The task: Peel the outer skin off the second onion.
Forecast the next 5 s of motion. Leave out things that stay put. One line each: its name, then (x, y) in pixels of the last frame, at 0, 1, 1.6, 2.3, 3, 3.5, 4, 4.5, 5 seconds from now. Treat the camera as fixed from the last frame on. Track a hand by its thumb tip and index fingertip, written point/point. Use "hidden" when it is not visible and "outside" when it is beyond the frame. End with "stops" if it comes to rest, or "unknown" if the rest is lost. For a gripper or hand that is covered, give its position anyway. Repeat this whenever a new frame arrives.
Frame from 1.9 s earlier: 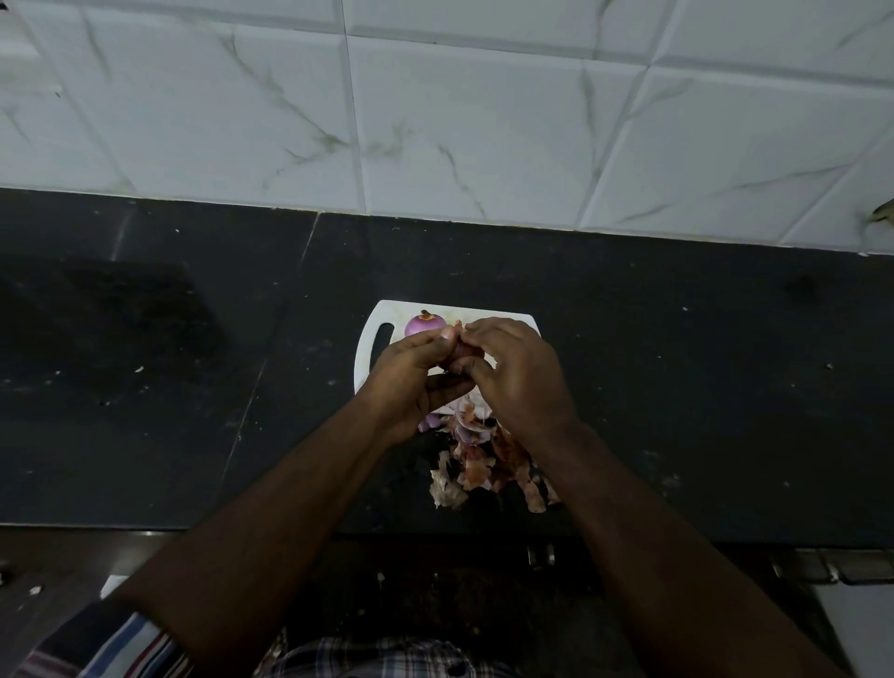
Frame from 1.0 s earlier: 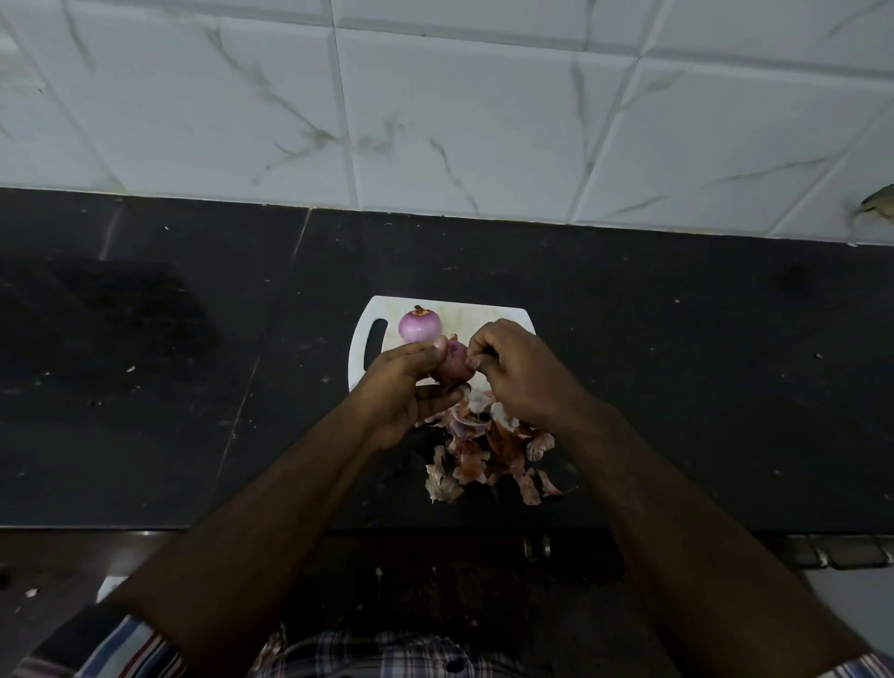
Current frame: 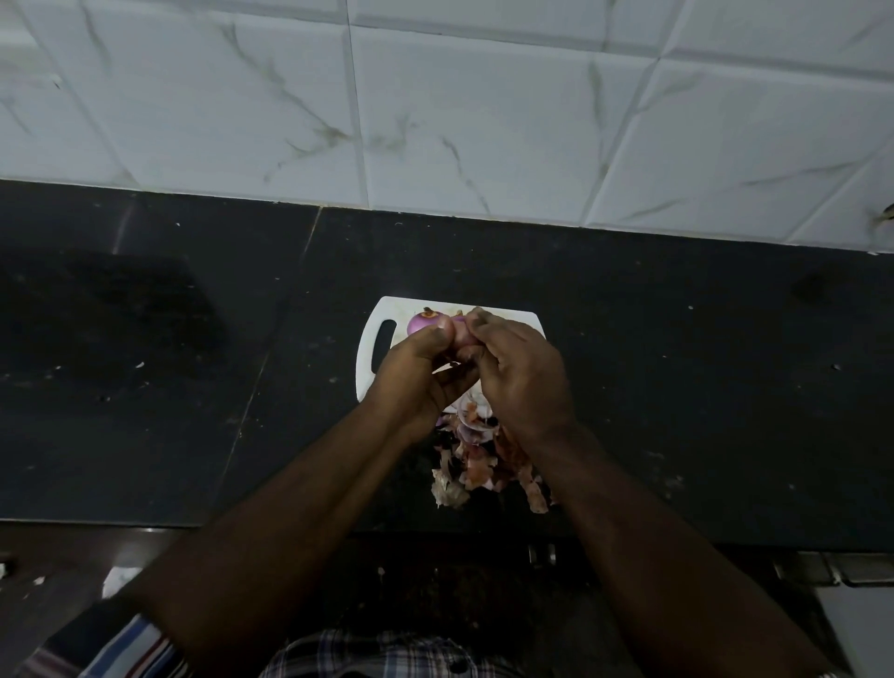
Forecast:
partly peeled red onion: (461, 337) (456, 339) (453, 342) (455, 348) (459, 337) (456, 342) (451, 345) (444, 357) (451, 350)
left hand: (450, 326)/(471, 330) (435, 317)/(459, 338) (444, 325)/(461, 338) (440, 343)/(458, 343) (449, 336)/(465, 323) (452, 348)/(456, 317) (452, 348)/(448, 322) (429, 350)/(448, 331) (457, 341)/(461, 323)
right hand: (480, 341)/(472, 316) (488, 370)/(465, 358) (475, 349)/(469, 340) (470, 352)/(473, 325) (458, 353)/(478, 316) (484, 342)/(478, 323) (484, 342)/(475, 332) (489, 358)/(481, 342) (463, 352)/(469, 332)

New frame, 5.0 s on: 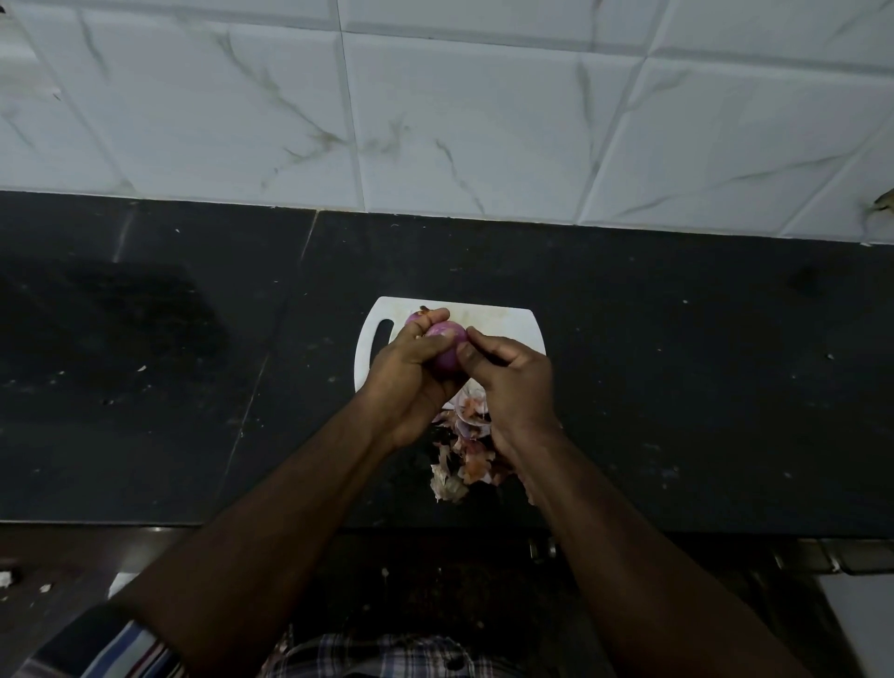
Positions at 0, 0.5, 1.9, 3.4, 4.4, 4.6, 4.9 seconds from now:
left hand: (451, 336)/(455, 319) (441, 324)/(456, 327) (450, 326)/(466, 344) (447, 336)/(455, 330) stops
right hand: (458, 348)/(463, 328) (452, 362)/(453, 323) (449, 378)/(463, 329) (469, 336)/(467, 327) (481, 341)/(471, 329) (476, 343)/(470, 330) (484, 357)/(473, 347)

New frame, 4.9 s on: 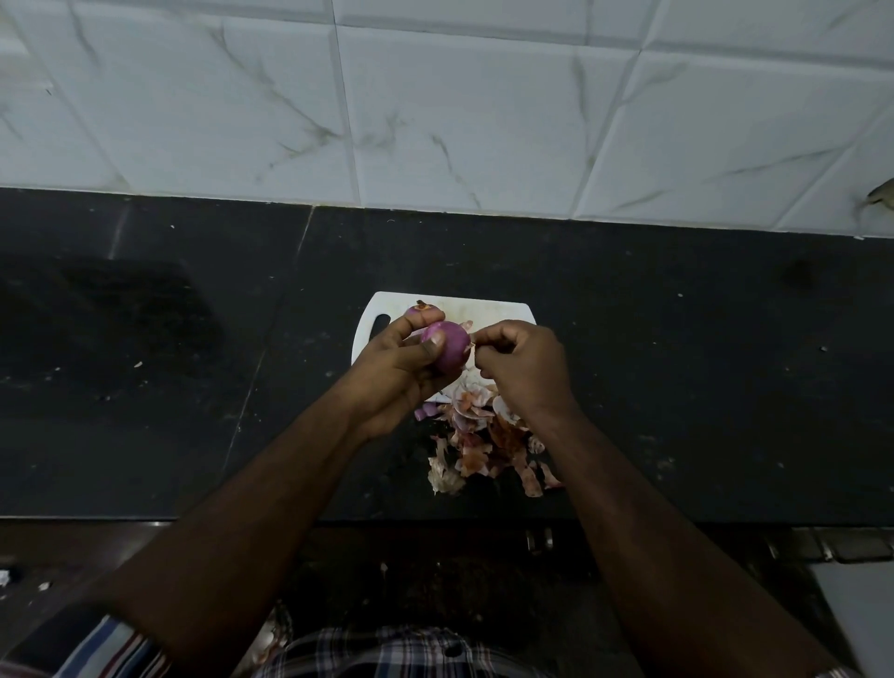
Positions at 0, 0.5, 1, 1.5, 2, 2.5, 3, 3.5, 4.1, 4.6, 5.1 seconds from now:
left hand: (444, 339)/(447, 319) (444, 344)/(442, 318) (437, 341)/(448, 325) (438, 335)/(452, 324) (440, 313)/(448, 340) (469, 309)/(464, 345) (457, 295)/(460, 334) (453, 315)/(459, 331) (448, 335)/(456, 335) (464, 351)/(456, 324) (458, 333)/(460, 318)
right hand: (481, 350)/(469, 340) (467, 350)/(468, 340) (492, 349)/(479, 343) (496, 367)/(484, 347) (476, 338)/(469, 330) (445, 361)/(447, 324) (457, 344)/(460, 312) (452, 349)/(457, 314) (491, 374)/(481, 351) (467, 344)/(468, 333) (473, 333)/(472, 319)

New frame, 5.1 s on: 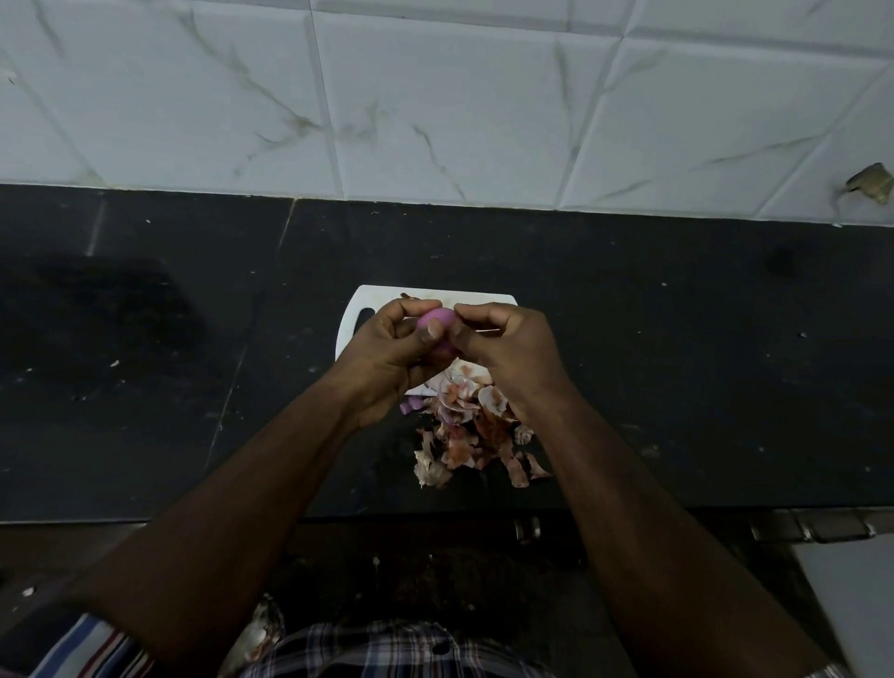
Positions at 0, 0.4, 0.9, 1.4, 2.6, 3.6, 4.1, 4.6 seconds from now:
partly peeled red onion: (439, 331) (435, 339) (425, 330) (421, 334) (426, 340) (430, 346) stops
left hand: (440, 324)/(442, 309) (426, 318)/(439, 316) (411, 282)/(434, 323) (400, 296)/(431, 329) (409, 294)/(432, 328) (422, 293)/(443, 339) (427, 294)/(441, 344) (418, 298)/(442, 328)
right hand: (454, 324)/(454, 311) (461, 325)/(456, 324) (430, 347)/(436, 304) (449, 324)/(450, 303) (446, 318)/(446, 308) (447, 358)/(450, 322) (447, 359)/(454, 333) (456, 372)/(456, 354)

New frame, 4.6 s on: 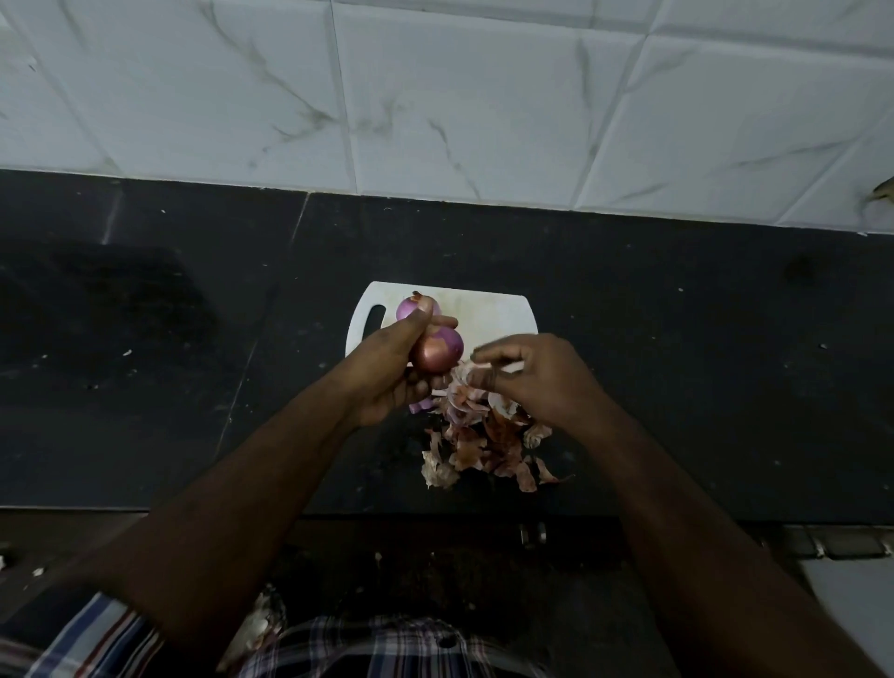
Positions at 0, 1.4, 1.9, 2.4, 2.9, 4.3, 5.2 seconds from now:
left hand: (433, 298)/(455, 329) (457, 304)/(451, 334) (458, 300)/(450, 330) (455, 294)/(444, 327) (457, 295)/(445, 331) (453, 312)/(438, 339) (448, 306)/(445, 341)
right hand: (469, 374)/(469, 355) (452, 365)/(468, 343) (453, 361)/(469, 343) (450, 360)/(467, 338) (445, 364)/(464, 335) (466, 348)/(462, 348) (443, 371)/(454, 341)

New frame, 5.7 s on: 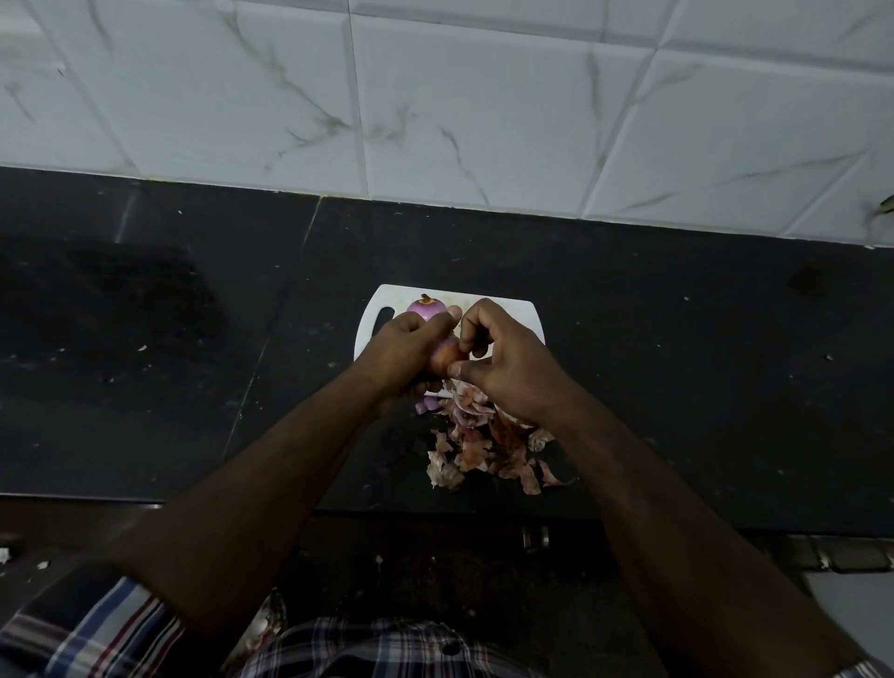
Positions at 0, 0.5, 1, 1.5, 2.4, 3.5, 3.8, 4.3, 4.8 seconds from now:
partly peeled red onion: (447, 358) (449, 360) (446, 357) (467, 345) (462, 333) (450, 331) stops
left hand: (458, 307)/(452, 341) (456, 309)/(446, 340) (456, 307)/(453, 341) (457, 308)/(473, 337) (457, 319)/(461, 324) (457, 332)/(444, 311) (451, 336)/(450, 318) (455, 338)/(451, 320) (449, 337)/(446, 314)
right hand: (452, 369)/(465, 345) (453, 372)/(466, 346) (452, 372)/(463, 342) (445, 355)/(457, 321) (450, 335)/(460, 308) (473, 337)/(470, 319) (493, 341)/(488, 327) (467, 335)/(472, 325) (505, 359)/(485, 345)

